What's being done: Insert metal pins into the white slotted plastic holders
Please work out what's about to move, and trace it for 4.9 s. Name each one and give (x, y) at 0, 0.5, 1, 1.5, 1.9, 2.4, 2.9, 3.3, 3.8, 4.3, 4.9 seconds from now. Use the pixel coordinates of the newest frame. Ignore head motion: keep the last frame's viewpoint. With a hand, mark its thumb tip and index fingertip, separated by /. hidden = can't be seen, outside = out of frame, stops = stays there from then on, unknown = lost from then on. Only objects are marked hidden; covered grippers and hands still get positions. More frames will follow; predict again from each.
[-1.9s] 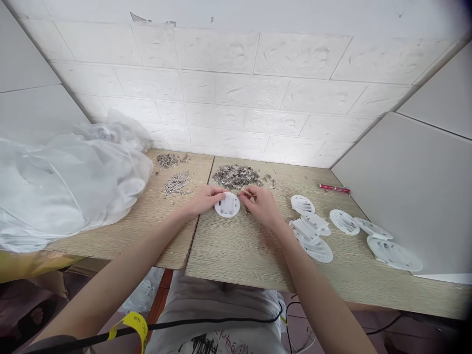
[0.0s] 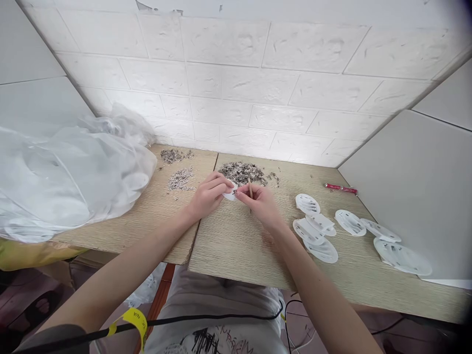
white slotted plastic disc: (231, 191) (230, 194) (231, 195) (232, 200) (232, 199) (234, 201) stops
left hand: (226, 189)/(229, 196) (228, 189)/(235, 190) (228, 190)/(234, 191) (237, 192)/(237, 192) (236, 189)/(237, 193) (236, 187)/(237, 194) (239, 194)/(239, 198) (241, 196)/(239, 198) (243, 198)/(238, 199) (239, 197)/(240, 191) (236, 196)/(237, 195)
right hand: (235, 191)/(236, 197) (237, 195)/(239, 201) (243, 188)/(245, 194) (246, 189)/(245, 192) (244, 192)/(241, 194) (242, 194)/(240, 196) (239, 196)/(239, 199) (235, 195)/(237, 196) (233, 194)/(236, 194) (237, 191)/(238, 193) (240, 193)/(238, 194)

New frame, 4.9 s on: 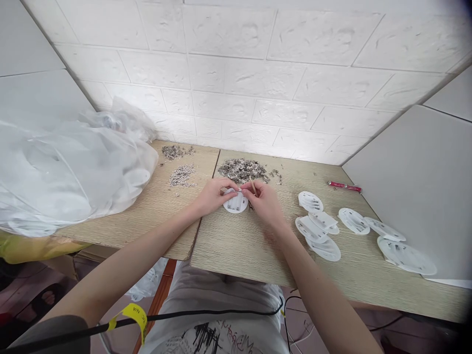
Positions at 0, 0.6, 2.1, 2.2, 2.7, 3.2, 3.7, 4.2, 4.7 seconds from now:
white slotted plastic disc: (235, 201) (234, 202) (234, 204) (233, 203) (234, 201) (231, 201) (234, 200) (230, 200) (245, 183)
thin wooden stick: (254, 188) (245, 191) (248, 190) (251, 189) (254, 184) (250, 186) (252, 186) (251, 186) (260, 184)
left hand: (239, 193)/(239, 192) (237, 196)/(238, 195) (236, 200)/(242, 191) (240, 197)/(241, 186) (243, 191)/(238, 192) (238, 193)/(234, 193) (242, 191)/(239, 192) (237, 195)/(236, 194) (239, 182)/(245, 175)
right hand: (243, 190)/(240, 191) (242, 193)/(243, 200) (241, 199)/(241, 200) (240, 197)/(241, 197) (238, 191)/(242, 192) (236, 192)/(237, 192) (236, 190)/(238, 191) (237, 191)/(236, 189) (248, 184)/(250, 181)

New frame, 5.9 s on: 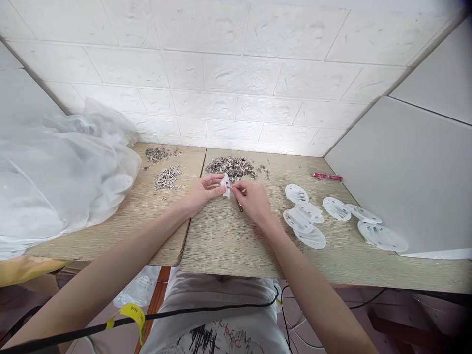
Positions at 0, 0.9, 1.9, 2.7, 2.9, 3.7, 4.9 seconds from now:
white slotted plastic disc: (226, 185) (228, 189) (227, 187) (225, 181) (226, 183) (225, 184) (222, 194)

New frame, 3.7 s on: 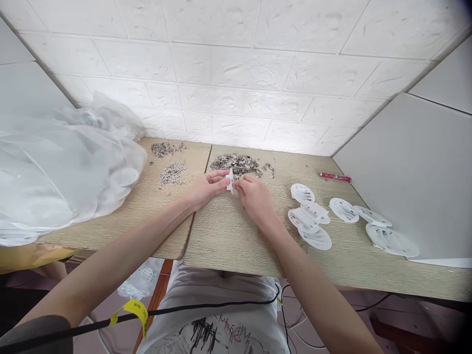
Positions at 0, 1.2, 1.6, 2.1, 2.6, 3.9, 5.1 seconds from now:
white slotted plastic disc: (230, 181) (227, 190) (226, 191) (225, 187) (228, 204) (225, 214) (230, 199)
thin wooden stick: (237, 183) (242, 181) (239, 183) (240, 185) (242, 186) (233, 195) (248, 181)
left hand: (230, 180)/(231, 173) (233, 183)/(229, 180) (228, 187)/(228, 185) (229, 185)/(229, 185) (228, 195)/(227, 196) (223, 206)/(227, 204) (230, 183)/(234, 187)
right hand: (239, 184)/(234, 191) (234, 181)/(234, 184) (234, 185)/(230, 187) (234, 184)/(228, 184) (232, 193)/(231, 192) (231, 205)/(234, 206) (234, 184)/(235, 186)

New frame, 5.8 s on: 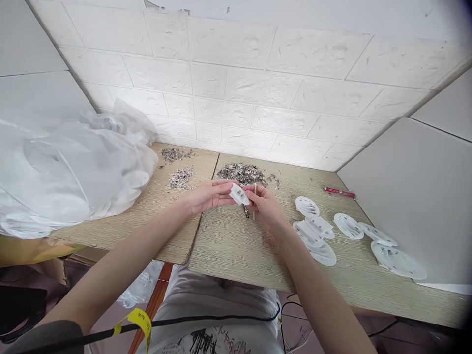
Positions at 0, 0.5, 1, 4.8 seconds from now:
thin wooden stick: (255, 193) (245, 195) (243, 198) hidden
right hand: (243, 190)/(243, 191) (243, 193)/(235, 197) (240, 199)/(235, 201) (184, 183)/(178, 189)

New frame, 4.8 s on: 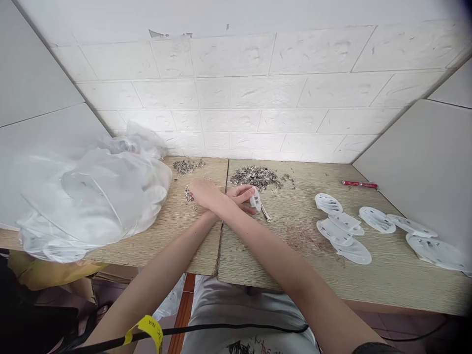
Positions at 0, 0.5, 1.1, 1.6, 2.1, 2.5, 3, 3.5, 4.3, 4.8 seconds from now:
white slotted plastic disc: (255, 200) (254, 197) (251, 193) (249, 188) (251, 192) (252, 194) (253, 193) (249, 190) (248, 192) (249, 194)
thin wooden stick: hidden hidden (258, 174) (271, 177) (266, 182) (264, 182) (266, 181) (270, 179) (261, 183) (258, 186)
left hand: (256, 190)/(258, 191) (252, 187)/(252, 182) (249, 179)/(257, 182) (243, 177)/(253, 183) (249, 182)/(253, 184) (252, 184)/(255, 185) (253, 185)/(254, 183) (254, 202)/(251, 177) (244, 198)/(257, 180) (246, 198)/(256, 185)

